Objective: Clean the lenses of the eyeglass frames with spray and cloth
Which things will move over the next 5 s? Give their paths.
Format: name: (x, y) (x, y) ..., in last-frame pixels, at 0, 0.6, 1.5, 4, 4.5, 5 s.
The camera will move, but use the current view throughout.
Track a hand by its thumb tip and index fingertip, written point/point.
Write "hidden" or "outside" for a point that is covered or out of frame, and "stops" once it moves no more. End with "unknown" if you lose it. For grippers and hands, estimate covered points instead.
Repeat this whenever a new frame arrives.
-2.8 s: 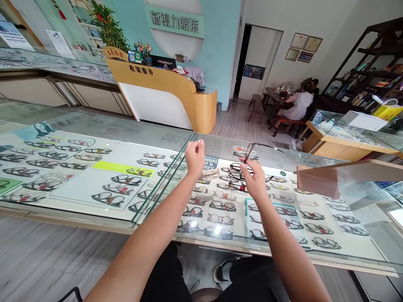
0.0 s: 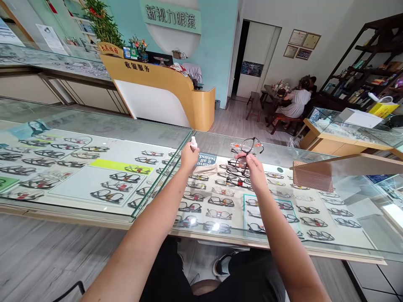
dark-framed eyeglasses: (246, 154) (246, 153) (244, 153) (237, 159) (232, 164) (231, 165)
beige cleaning cloth: (205, 169) (205, 169) (215, 159) (223, 153) (224, 157) (232, 156)
left hand: (198, 150)/(197, 147) (213, 160)/(213, 158) (220, 152)/(220, 153) (221, 148)/(222, 150) (230, 151)/(221, 152) (232, 151)/(228, 159)
right hand: (247, 155)/(237, 157) (247, 155)/(237, 156) (246, 156)/(236, 158) (240, 160)/(230, 164) (231, 166)/(222, 173) (231, 166)/(222, 173)

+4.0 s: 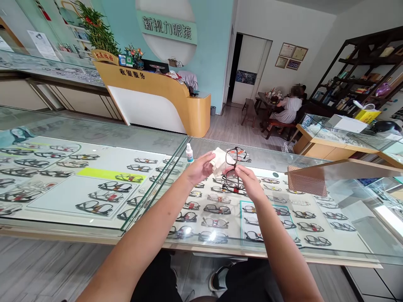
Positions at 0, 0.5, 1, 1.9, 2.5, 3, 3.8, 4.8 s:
dark-framed eyeglasses: (232, 166) (228, 172) stops
beige cleaning cloth: (219, 160) (220, 164) (227, 163) (227, 163) (225, 164) stops
left hand: (217, 155)/(217, 157) (225, 158)/(217, 159) (227, 158)/(224, 166) (230, 165)/(228, 161) (229, 165)/(226, 165) (229, 166)/(227, 166) (226, 160)/(225, 169) (225, 157)/(225, 170)
right hand: (235, 167)/(225, 172) (227, 173)/(218, 180) (226, 174)/(218, 180) (229, 172)/(221, 177) (228, 172)/(221, 179) (229, 172)/(222, 180) stops

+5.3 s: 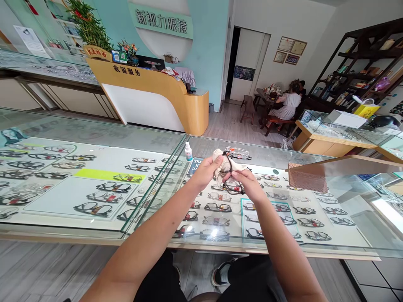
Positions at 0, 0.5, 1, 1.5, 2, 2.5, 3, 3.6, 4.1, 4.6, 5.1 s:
dark-framed eyeglasses: (230, 173) (229, 175) (245, 136) (244, 135) (240, 130) (256, 115) (257, 113) (255, 114) (246, 114) stops
beige cleaning cloth: (224, 164) (222, 166) (233, 125) (232, 124) (224, 123) (237, 141) (244, 136) (240, 133) (235, 134) stops
left hand: (226, 157)/(225, 169) (226, 157)/(224, 168) (243, 126)/(233, 125) (237, 118)/(231, 127) (219, 101)/(224, 111) (246, 127)/(242, 147) (256, 131)/(253, 136) (249, 133)/(247, 135) (248, 123)/(247, 121) (249, 124)/(246, 121) (240, 118)/(243, 130)
right hand: (231, 172)/(223, 180) (227, 173)/(220, 182) (244, 134)/(234, 150) (244, 130)/(236, 147) (243, 124)/(233, 139) (262, 112)/(245, 122) (263, 112)/(249, 118) (263, 112)/(247, 119) (249, 114)/(235, 121) (247, 115)/(234, 116) (251, 114)/(235, 114)

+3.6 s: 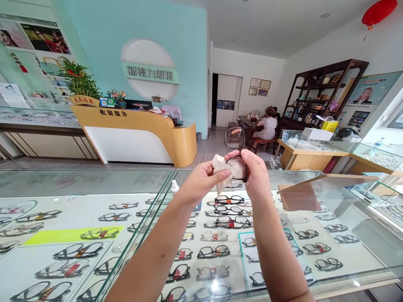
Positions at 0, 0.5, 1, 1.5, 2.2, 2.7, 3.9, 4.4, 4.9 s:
dark-framed eyeglasses: (236, 153) (227, 154) (226, 153) (227, 153) (231, 152) (232, 152) (230, 154) (231, 153) (233, 155)
beige cleaning cloth: (225, 170) (218, 171) (216, 170) (218, 171) (224, 169) (223, 168) (220, 172) (222, 170) (221, 176)
left hand: (232, 171)/(232, 170) (230, 162)/(230, 157) (231, 163)/(229, 157) (222, 158)/(228, 166) (237, 172)/(235, 161) (231, 171)/(230, 165) (225, 159)/(227, 166) (234, 165)/(231, 165) (231, 171)/(232, 171)
right hand: (241, 151)/(229, 158) (229, 155)/(218, 161) (228, 155)/(217, 156) (231, 154)/(217, 155) (235, 152)/(222, 156) (236, 150)/(222, 156) (232, 155)/(217, 159) (234, 155)/(219, 158) (237, 152)/(224, 157)

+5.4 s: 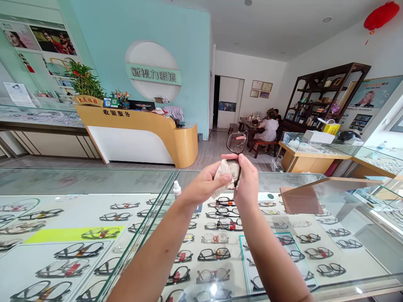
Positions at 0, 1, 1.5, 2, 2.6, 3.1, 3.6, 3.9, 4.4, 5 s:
dark-framed eyeglasses: (235, 155) (251, 154) (244, 157) (236, 171) (219, 156) (219, 149) (224, 151) (226, 153) (224, 155) (225, 148)
beige cleaning cloth: (225, 175) (225, 207) (242, 260) (242, 250) stops
left hand: (238, 173)/(235, 173) (229, 202)/(220, 208) (254, 260)/(249, 253) (218, 176)/(206, 140) (216, 164)/(197, 137) (219, 157)/(194, 135) (222, 163)/(203, 139) (224, 164)/(207, 143) (224, 164)/(207, 148) (226, 162)/(204, 137)
right hand: (239, 155)/(225, 159) (260, 150)/(246, 153) (251, 154)/(238, 160) (243, 163)/(234, 179) (246, 156)/(236, 151) (227, 160)/(243, 138) (231, 163)/(244, 142) (231, 164)/(242, 145) (232, 165)/(240, 151) (232, 159)/(244, 139)

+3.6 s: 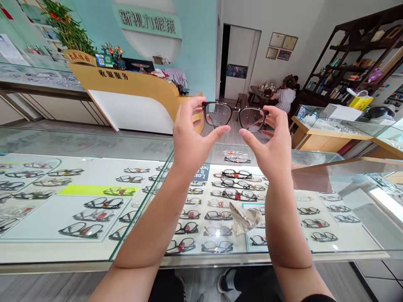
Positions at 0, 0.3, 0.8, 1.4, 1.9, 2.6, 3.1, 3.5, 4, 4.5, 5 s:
dark-framed eyeglasses: (234, 116) (236, 118) (233, 121) (236, 111) (238, 104) (234, 104) (239, 105) (240, 105) (234, 105) (238, 106) (239, 108)
left hand: (231, 131)/(207, 98) (233, 133)/(211, 105) (233, 132)/(212, 111) (236, 129)/(208, 93) (233, 123)/(197, 83) (231, 131)/(194, 85) (231, 124)/(203, 92) (226, 124)/(205, 93) (230, 128)/(198, 87) (231, 126)/(201, 87) (231, 126)/(206, 88)
right hand: (241, 131)/(262, 104) (242, 133)/(258, 109) (242, 134)/(253, 118) (243, 126)/(262, 98) (246, 124)/(283, 79) (248, 123)/(269, 92) (251, 122)/(284, 83) (251, 122)/(287, 81) (247, 124)/(273, 91) (249, 122)/(281, 85) (247, 126)/(274, 95)

